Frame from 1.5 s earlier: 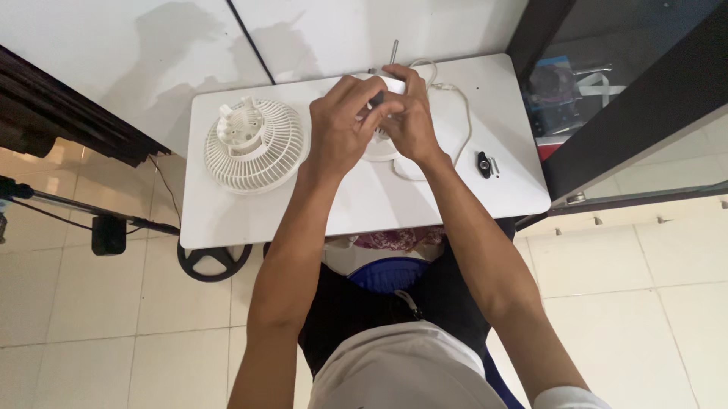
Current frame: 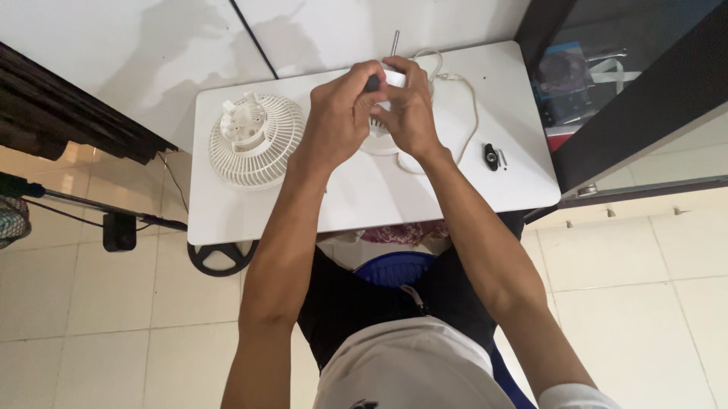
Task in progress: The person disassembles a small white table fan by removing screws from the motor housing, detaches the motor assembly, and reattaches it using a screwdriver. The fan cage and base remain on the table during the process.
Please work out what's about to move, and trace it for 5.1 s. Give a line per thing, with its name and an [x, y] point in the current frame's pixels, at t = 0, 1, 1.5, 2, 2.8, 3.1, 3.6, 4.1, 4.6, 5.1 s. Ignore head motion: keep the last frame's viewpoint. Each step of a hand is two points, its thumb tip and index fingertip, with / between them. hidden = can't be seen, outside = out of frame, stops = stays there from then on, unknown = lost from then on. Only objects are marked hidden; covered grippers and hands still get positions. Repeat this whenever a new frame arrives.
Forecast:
black-handled screwdriver: [372, 84] [362, 89] [365, 92] [372, 92] [385, 96] [388, 102] stops
left hand: [380, 87]/[379, 72] [384, 85]/[366, 82] [375, 94]/[371, 61] [364, 101]/[384, 58] [393, 110]/[391, 72] [390, 108]/[391, 87] [379, 101]/[395, 80] [380, 103]/[397, 82] [387, 109]/[389, 87] [379, 105]/[394, 86]
right hand: [370, 112]/[374, 97] [366, 107]/[368, 89] [367, 112]/[370, 95] [368, 117]/[372, 83] [386, 105]/[386, 99] [384, 109]/[389, 93] [390, 104]/[392, 96] [393, 106]/[395, 95] [391, 103]/[392, 90] [398, 106]/[392, 92]

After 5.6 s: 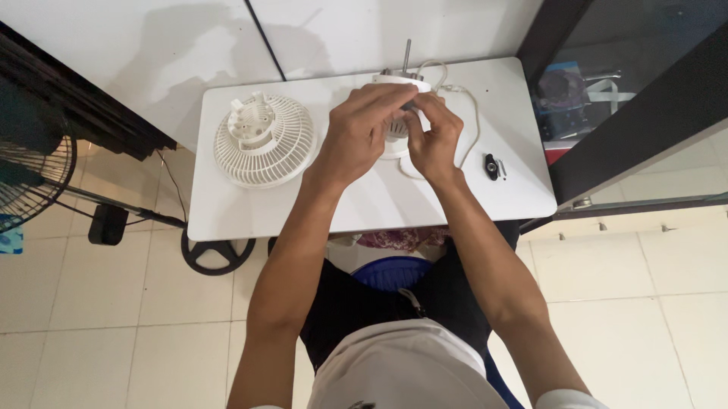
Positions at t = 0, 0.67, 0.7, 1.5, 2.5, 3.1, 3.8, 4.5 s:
left hand: [396, 107]/[413, 87] [394, 107]/[404, 87] [395, 107]/[402, 88] [389, 107]/[401, 91] [395, 107]/[400, 96] [389, 108]/[401, 95] [393, 109]/[396, 95] [391, 106]/[394, 93]
right hand: [409, 111]/[407, 96] [405, 109]/[404, 97] [405, 110]/[404, 97] [397, 110]/[406, 88] [399, 108]/[406, 85] [394, 106]/[407, 86] [391, 113]/[403, 86] [392, 103]/[402, 79]

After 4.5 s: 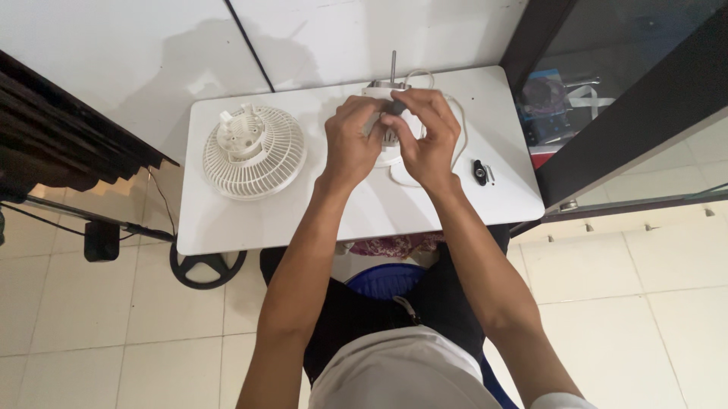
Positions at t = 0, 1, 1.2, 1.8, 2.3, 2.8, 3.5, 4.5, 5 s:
black-handled screwdriver: [394, 109] [398, 104] [401, 114] [417, 116] [416, 123] [419, 122] [424, 121] [418, 121] [425, 116]
white fan motor housing on base: [389, 114] [391, 127] [395, 131] [403, 126] [402, 128] [403, 126] [404, 123] stops
left hand: [385, 117]/[388, 105] [394, 121]/[391, 109] [394, 126]/[400, 114] [400, 126]/[409, 118] [402, 130]/[409, 118] [408, 131]/[413, 118] [412, 131]/[420, 114] [404, 124]/[416, 115] [410, 124]/[412, 118]
right hand: [386, 114]/[395, 91] [396, 113]/[396, 91] [404, 120]/[401, 100] [409, 122]/[419, 105] [410, 135]/[420, 113] [419, 127]/[422, 108] [420, 124]/[429, 100] [408, 127]/[419, 104] [413, 120]/[427, 101]

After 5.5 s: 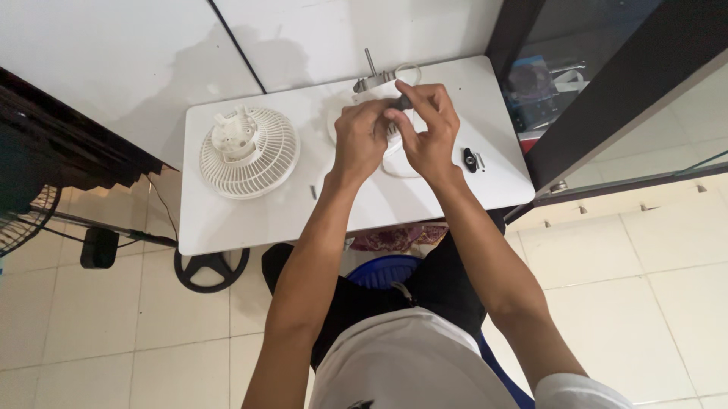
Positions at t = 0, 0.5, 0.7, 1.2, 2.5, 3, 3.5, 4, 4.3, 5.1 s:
left hand: [386, 110]/[394, 102] [390, 108]/[392, 101] [389, 113]/[394, 103] [389, 112]/[401, 99] [395, 111]/[407, 101] [394, 111]/[403, 99] [394, 111]/[400, 99] [394, 112]/[401, 99] [393, 109]/[399, 99] [399, 117]/[396, 97]
right hand: [386, 109]/[397, 80] [395, 106]/[402, 81] [397, 112]/[394, 90] [400, 110]/[403, 87] [398, 108]/[411, 85] [399, 108]/[408, 87] [397, 108]/[408, 85] [400, 108]/[407, 88] [404, 107]/[407, 85] [395, 120]/[399, 110]

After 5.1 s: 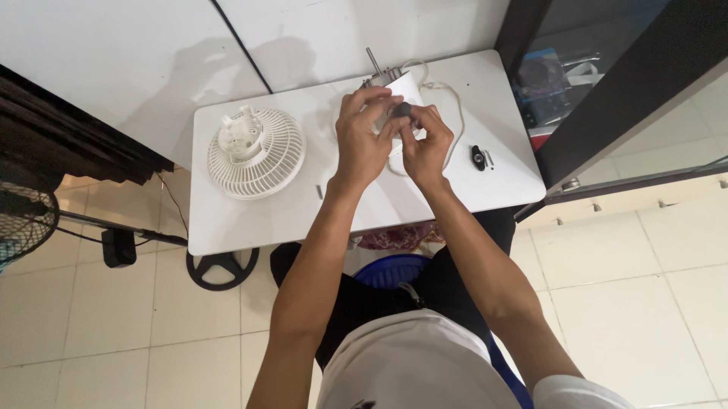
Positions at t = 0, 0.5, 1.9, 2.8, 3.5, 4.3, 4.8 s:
black-handled screwdriver: [402, 111] [407, 111] [418, 111] [410, 115] [355, 124] [335, 160] [336, 160]
left hand: [404, 117]/[400, 97] [403, 111]/[409, 92] [412, 119]/[423, 94] [421, 121]/[414, 105] [362, 113]/[349, 91] [341, 165]/[335, 148] [343, 166]/[337, 162]
right hand: [400, 119]/[404, 109] [400, 123]/[408, 103] [413, 118]/[417, 101] [411, 120]/[416, 105] [367, 147]/[366, 133] [349, 188]/[346, 180] [348, 182]/[346, 175]

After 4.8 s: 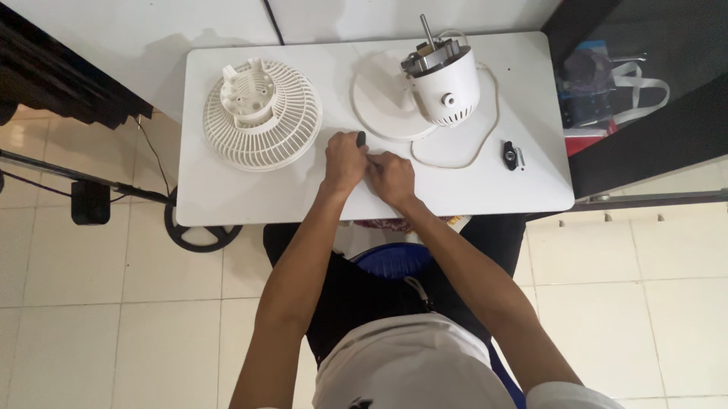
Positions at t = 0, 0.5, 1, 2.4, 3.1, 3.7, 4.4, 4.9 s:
black-handled screwdriver: [362, 142] [361, 141] [372, 159] stops
white fan motor housing on base: [441, 83] [441, 83] [441, 83] [446, 84] [455, 78] [471, 52] [463, 71] [467, 67]
left hand: [366, 147]/[360, 142] [366, 145]/[355, 138] [377, 111]/[381, 86] [445, 42]/[450, 41] [447, 37]/[453, 42] [449, 36]/[448, 23] [451, 33]/[457, 37] [453, 28]/[458, 40]
right hand: [370, 166]/[368, 158] [374, 172]/[372, 166] [414, 160]/[420, 149] [444, 114]/[490, 95] [460, 108]/[493, 96] [488, 74]/[504, 73] [432, 74]/[502, 93] [439, 65]/[503, 88]

